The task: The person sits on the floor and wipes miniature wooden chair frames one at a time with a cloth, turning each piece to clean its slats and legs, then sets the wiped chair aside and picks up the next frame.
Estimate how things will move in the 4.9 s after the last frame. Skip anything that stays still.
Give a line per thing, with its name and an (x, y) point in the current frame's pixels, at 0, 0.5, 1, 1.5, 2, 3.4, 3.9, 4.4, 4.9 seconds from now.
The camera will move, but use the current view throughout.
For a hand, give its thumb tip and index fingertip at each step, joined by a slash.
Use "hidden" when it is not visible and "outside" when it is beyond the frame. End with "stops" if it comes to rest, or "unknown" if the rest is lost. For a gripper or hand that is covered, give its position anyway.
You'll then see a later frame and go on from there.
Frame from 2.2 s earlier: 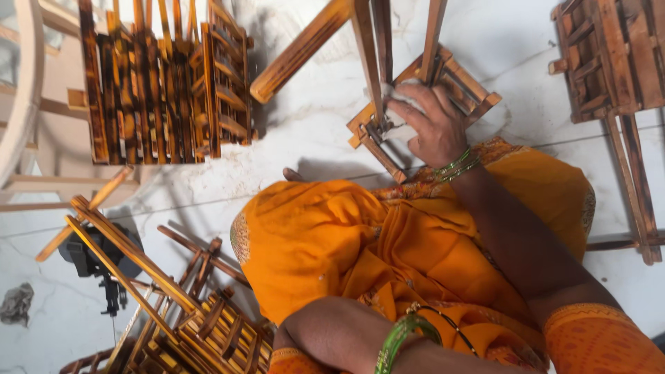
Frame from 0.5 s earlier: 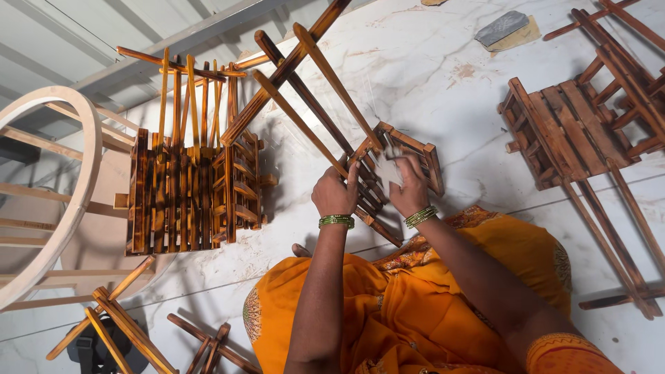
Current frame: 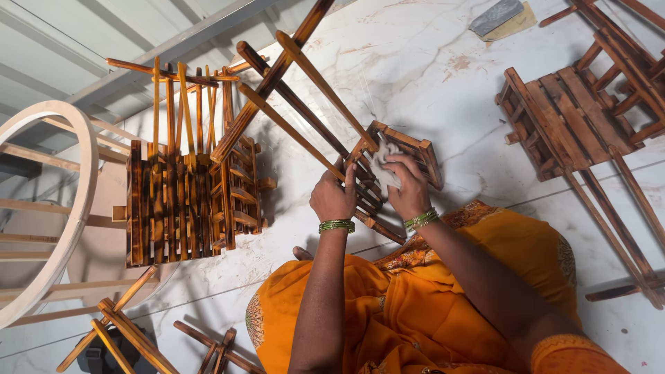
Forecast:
miniature wooden slatted frame with long poles: (355, 158) (364, 161) (366, 163) (364, 160) (368, 165) (367, 162) stops
grey-white wiping cloth: (384, 166) (385, 187) (385, 201) (387, 196) (393, 195) hidden (376, 209) (381, 209) (385, 209)
right hand: (393, 183)/(386, 168) (388, 203)/(387, 192) (382, 210)/(382, 208) (384, 207)/(376, 199) (397, 205)/(399, 184) (384, 216)/(376, 213) (374, 225)/(365, 216) (400, 224)/(396, 219) (394, 222)/(381, 209)

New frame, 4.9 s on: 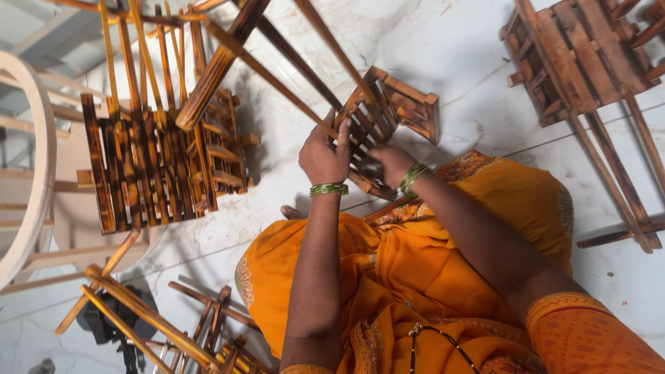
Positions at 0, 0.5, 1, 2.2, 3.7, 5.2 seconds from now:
miniature wooden slatted frame with long poles: (355, 109) (358, 111) (367, 107) (320, 123) (344, 136) (337, 121)
grey-white wiping cloth: (377, 163) (381, 162) (393, 125) (407, 118) hidden (445, 135)
left hand: (348, 119)/(333, 110) (352, 121)/(337, 112) (360, 123)/(348, 125) (315, 147)/(298, 132) (320, 151)/(314, 141) (317, 148)/(292, 127)
right hand: (386, 176)/(373, 163) (381, 174)/(372, 167) (399, 129)/(399, 125) (401, 115)/(388, 104) (432, 139)/(439, 134) (438, 116)/(437, 110)

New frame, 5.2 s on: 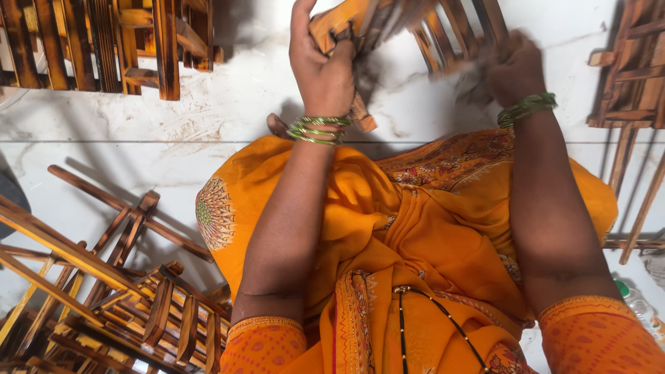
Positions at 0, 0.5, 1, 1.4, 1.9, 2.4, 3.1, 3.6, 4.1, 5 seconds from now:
miniature wooden slatted frame with long poles: (395, 16) outside outside outside outside outside outside outside outside outside
grey-white wiping cloth: (476, 85) (434, 81) (436, 73) (431, 68) (430, 72) (430, 98) (457, 110) (442, 106) (473, 111) (443, 119)
left hand: (345, 46)/outside (346, 49)/outside (346, 51)/outside (344, 52)/outside (342, 50)/outside (332, 43)/outside (328, 43)/outside (327, 41)/outside (328, 38)/outside (325, 33)/outside
right hand: (481, 58)/(484, 50) (445, 60)/(458, 41) (451, 50)/(463, 38) (457, 48)/(469, 29) (454, 50)/(461, 33) (423, 87)/(436, 50) (451, 78)/(451, 61) (436, 86)/(445, 76) (473, 107)/(483, 86) (442, 116)/(444, 96)

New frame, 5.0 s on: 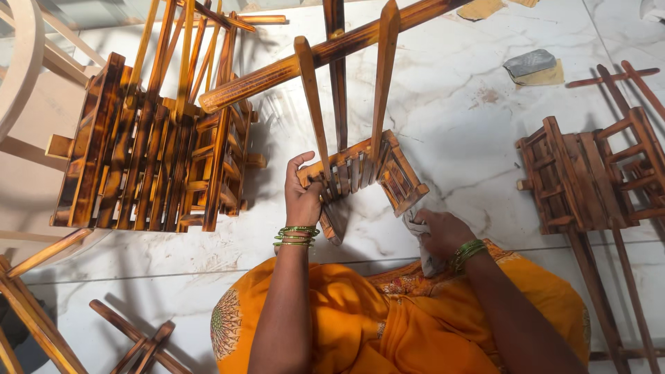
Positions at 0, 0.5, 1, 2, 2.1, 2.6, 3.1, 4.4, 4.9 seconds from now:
grey-white wiping cloth: (425, 241) (423, 241) (423, 238) (424, 225) stops
left hand: (319, 185)/(313, 154) (319, 186)/(308, 153) (334, 203)/(292, 168) (333, 232)/(293, 167) (333, 231)/(293, 167) (331, 229)/(292, 166) stops
right hand: (423, 238)/(421, 223) (421, 237)/(418, 221) (422, 235)/(418, 220) (428, 210)/(426, 193) (427, 211)/(425, 194) (426, 215)/(425, 197) (424, 216)/(425, 197) stops

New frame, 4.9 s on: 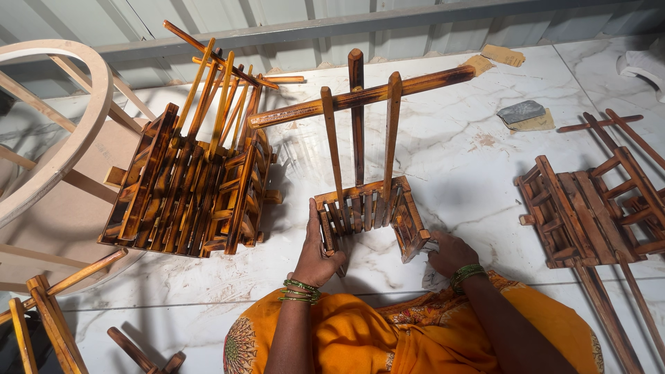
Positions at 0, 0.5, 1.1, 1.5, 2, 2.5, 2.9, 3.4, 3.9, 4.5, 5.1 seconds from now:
miniature wooden slatted frame with long poles: (359, 192) (359, 191) (360, 192) (362, 192) (363, 192) (377, 204) stops
grey-white wiping cloth: (430, 266) (430, 265) (430, 267) (431, 268) (431, 268) (434, 237) (434, 236) (452, 226) (447, 245) (366, 286) (388, 297)
left hand: (340, 257)/(308, 198) (340, 256)/(308, 197) (341, 257)/(309, 198) (341, 257)/(310, 197) (340, 257)/(312, 196) (341, 262)/(325, 200) (342, 261)/(323, 199) (342, 262)/(323, 201) (386, 274)/(385, 259) (355, 274)/(367, 277) (365, 297)/(366, 275)
right hand: (431, 256)/(434, 233) (433, 255)/(433, 235) (432, 256)/(433, 235) (433, 256)/(433, 231) (433, 253)/(430, 235) (427, 242)/(424, 227) (419, 243)/(423, 233) (446, 232)/(449, 221) (459, 257)/(463, 248) (417, 292)/(419, 259) (388, 311)/(395, 303)

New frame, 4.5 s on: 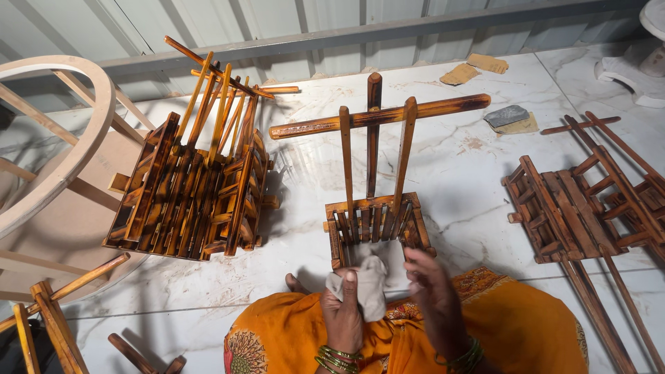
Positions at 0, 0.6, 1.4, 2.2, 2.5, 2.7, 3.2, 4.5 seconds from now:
grey-white wiping cloth: (362, 285) (383, 294) (371, 322) (411, 201) (418, 199) (423, 200) (441, 202) (432, 216)
left hand: (351, 273)/(363, 276) (361, 295)/(362, 275) (374, 310)/(336, 260) (336, 253)/(322, 207) (343, 246)/(334, 212) stops
right hand: (411, 288)/(413, 257) (384, 308)/(390, 300) (384, 333)/(369, 299) (421, 207)/(404, 196) (432, 209)/(413, 199) (438, 204)/(418, 199) (454, 213)/(435, 201) (439, 220)/(429, 212)

